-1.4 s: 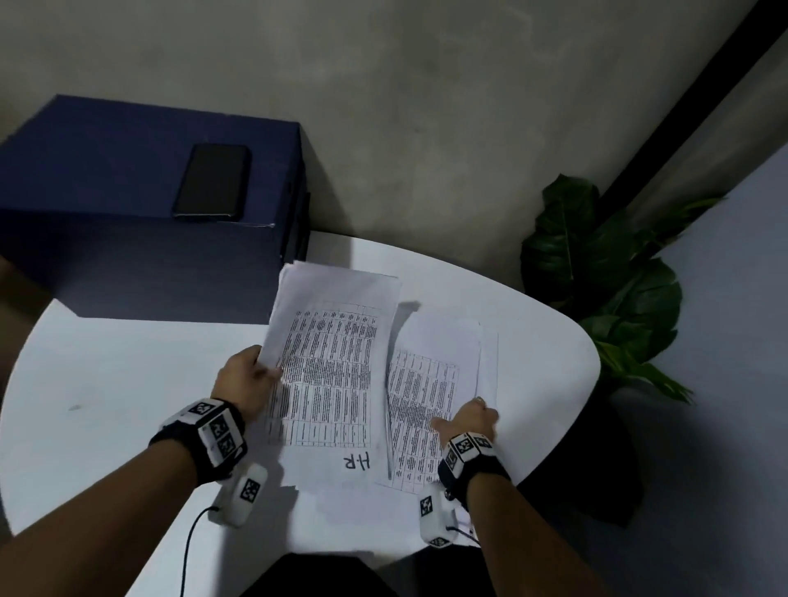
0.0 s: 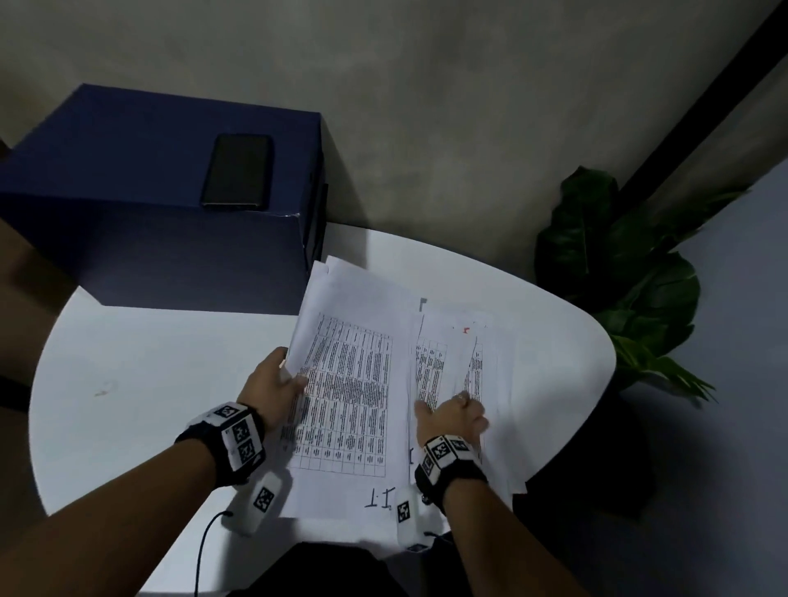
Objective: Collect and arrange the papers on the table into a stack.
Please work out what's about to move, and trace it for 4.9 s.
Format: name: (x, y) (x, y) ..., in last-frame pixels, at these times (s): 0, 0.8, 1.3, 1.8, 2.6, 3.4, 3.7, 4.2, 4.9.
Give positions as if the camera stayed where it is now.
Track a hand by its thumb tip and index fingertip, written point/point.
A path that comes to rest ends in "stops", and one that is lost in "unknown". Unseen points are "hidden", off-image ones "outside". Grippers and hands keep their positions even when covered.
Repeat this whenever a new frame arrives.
stack of printed papers: (350, 394) (347, 406) (368, 403) (362, 397) (386, 400) (354, 321) (346, 295) (327, 285) (321, 289)
left hand: (304, 375)/(297, 366) (303, 390)/(291, 390) (318, 394)/(303, 388) (307, 393)/(297, 382) (323, 358)/(311, 374) (322, 355)/(315, 328) (298, 332)/(291, 324) (288, 322)/(285, 322) (279, 328)/(277, 326)
right hand: (420, 402)/(467, 398) (562, 295)/(573, 304) (448, 390)/(483, 384) (478, 377)/(508, 366) (434, 389)/(462, 377) (400, 341)/(418, 318) (483, 397)/(547, 389) (474, 406)/(486, 401) (464, 401)/(503, 384)

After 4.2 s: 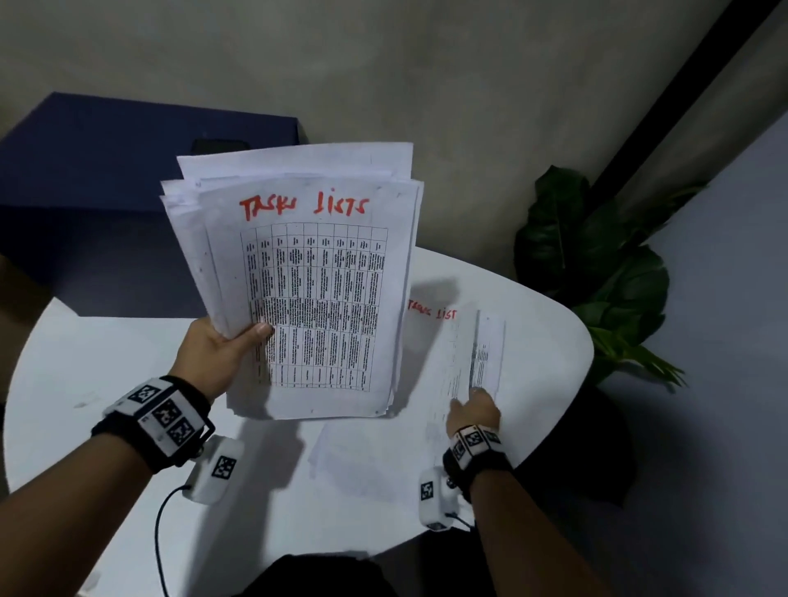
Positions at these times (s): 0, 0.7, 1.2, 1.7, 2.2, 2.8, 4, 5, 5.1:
stack of printed papers: (308, 286) (302, 290) (324, 390) (360, 388) (349, 392) (349, 395) (353, 365) (335, 307) (329, 308)
left hand: (269, 324)/(267, 324) (261, 330)/(259, 328) (284, 397)/(268, 408) (270, 354)/(294, 379) (293, 391)/(280, 383) (291, 400)/(282, 390) (295, 364)/(290, 348) (280, 315)/(274, 305) (274, 306)/(267, 295)
right hand: (458, 401)/(470, 396) (448, 396)/(485, 378) (532, 338)/(545, 335) (438, 369)/(450, 353) (437, 400)/(474, 399) (431, 392)/(468, 383) (392, 377)/(425, 350) (400, 373)/(450, 355) (421, 404)/(487, 393)

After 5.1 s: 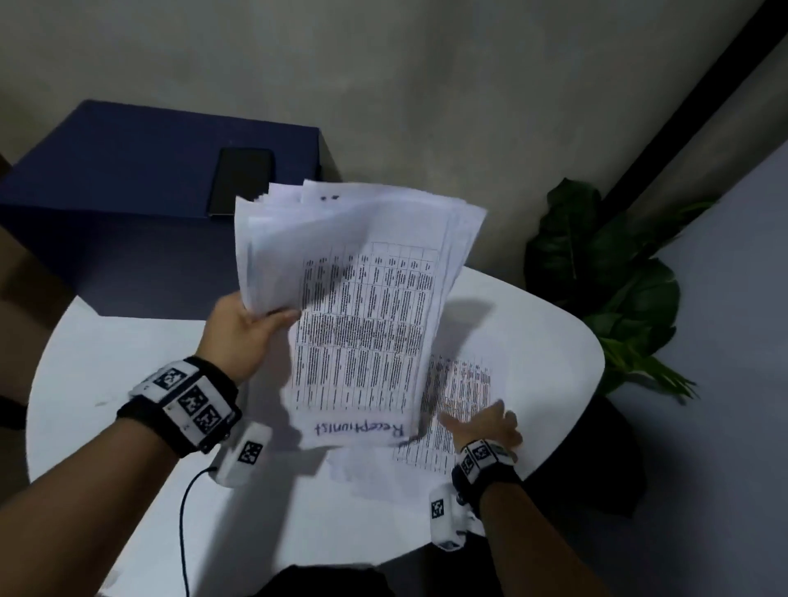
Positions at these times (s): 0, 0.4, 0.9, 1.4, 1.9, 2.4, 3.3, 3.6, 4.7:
stack of printed papers: (351, 314) (346, 388) (331, 411) (334, 414) (339, 424) (335, 424) (363, 423) (345, 419) (345, 321)
left hand: (298, 310)/(291, 300) (303, 370)/(291, 372) (286, 393)/(264, 402) (274, 380)/(271, 390) (286, 406)/(267, 394) (284, 405)/(263, 394) (278, 371)/(266, 384) (295, 399)/(280, 385) (282, 316)/(270, 295)
right hand: (435, 410)/(499, 402) (431, 422)/(491, 401) (473, 381)/(494, 374) (445, 374)/(465, 360) (433, 402)/(464, 388) (481, 390)/(487, 387) (438, 402)/(445, 386) (395, 403)/(415, 382) (407, 316)/(429, 295)

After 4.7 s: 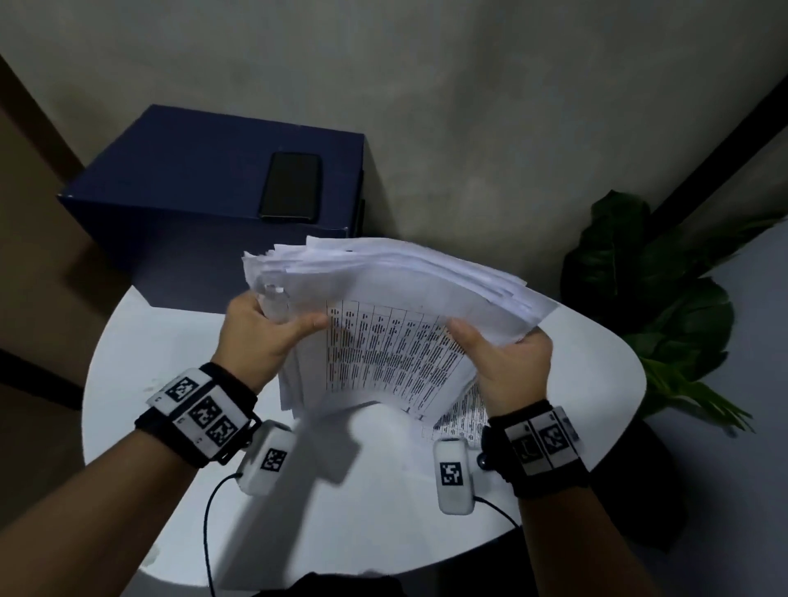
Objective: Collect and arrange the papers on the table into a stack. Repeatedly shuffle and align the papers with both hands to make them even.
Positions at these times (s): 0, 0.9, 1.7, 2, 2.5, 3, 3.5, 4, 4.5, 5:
stack of printed papers: (388, 326) (375, 334) (386, 418) (406, 411) (409, 394) (408, 411) (420, 365) (434, 335) (422, 333) (427, 337)
left hand: (327, 318)/(317, 297) (329, 329)/(324, 318) (361, 377)/(340, 392) (343, 360)/(334, 382) (355, 350)/(338, 356) (360, 331)/(339, 354) (376, 343)/(372, 319) (359, 305)/(360, 283) (372, 301)/(362, 277) (372, 280)/(343, 235)
right hand: (451, 325)/(472, 305) (462, 424)/(530, 405) (486, 402)/(500, 400) (449, 447)/(467, 427) (446, 359)/(471, 340) (437, 451)/(466, 379) (455, 360)/(495, 335) (483, 330)/(494, 319) (466, 328)/(484, 316) (473, 327)/(491, 306)

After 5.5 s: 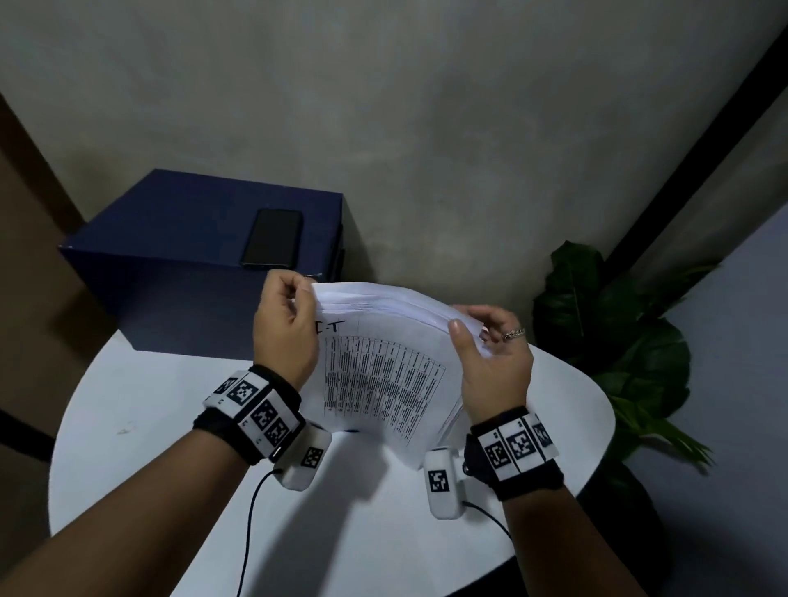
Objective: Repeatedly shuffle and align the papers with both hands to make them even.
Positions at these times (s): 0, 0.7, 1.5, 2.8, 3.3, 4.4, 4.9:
stack of printed papers: (388, 367) (384, 372) (381, 377) (386, 379) (391, 376) (394, 385) (395, 378)
left hand: (305, 280)/(311, 290) (323, 292)/(327, 289) (357, 339)/(324, 278) (314, 299)/(311, 278) (334, 313)/(335, 313) (337, 319)/(343, 312) (347, 311)/(333, 285)
right hand: (453, 324)/(469, 313) (459, 332)/(457, 318) (469, 314)/(465, 323) (472, 332)/(469, 329) (451, 340)/(463, 335) (476, 334)/(476, 338) (448, 345)/(491, 321)

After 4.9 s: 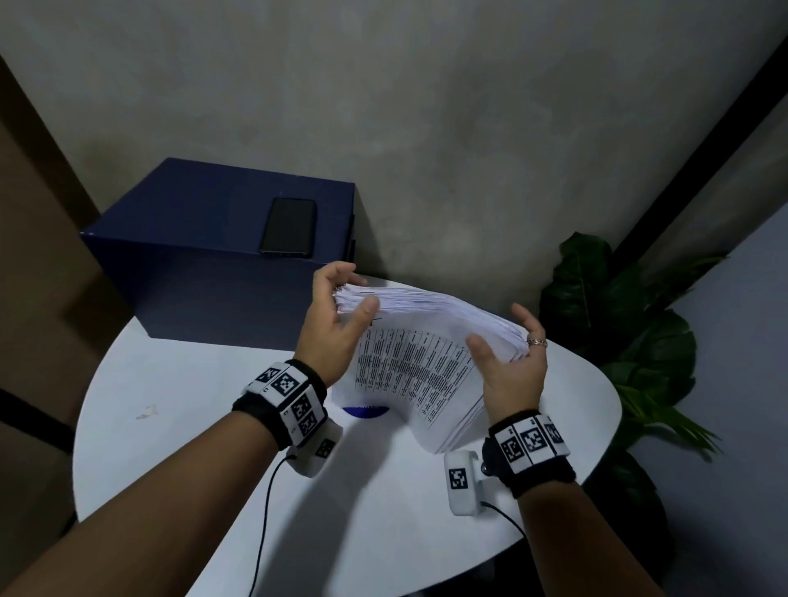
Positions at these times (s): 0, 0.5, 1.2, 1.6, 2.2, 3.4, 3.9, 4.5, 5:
stack of printed papers: (416, 362) (410, 368) (416, 368) (416, 370) (411, 366) (434, 299) (455, 361) (436, 361) (435, 361)
left hand: (370, 296)/(355, 271) (369, 319)/(374, 293) (364, 307)/(356, 299) (367, 311)/(369, 294) (356, 299)/(352, 305) (346, 297)/(340, 287) (401, 310)/(395, 281) (390, 313)/(373, 283) (366, 287)/(369, 264)
right hand: (468, 330)/(509, 307) (463, 340)/(496, 319) (490, 326)/(505, 323) (510, 318)/(510, 308) (456, 346)/(484, 326) (506, 320)/(495, 331) (510, 348)/(522, 337) (488, 345)/(513, 321) (513, 326)/(532, 313)

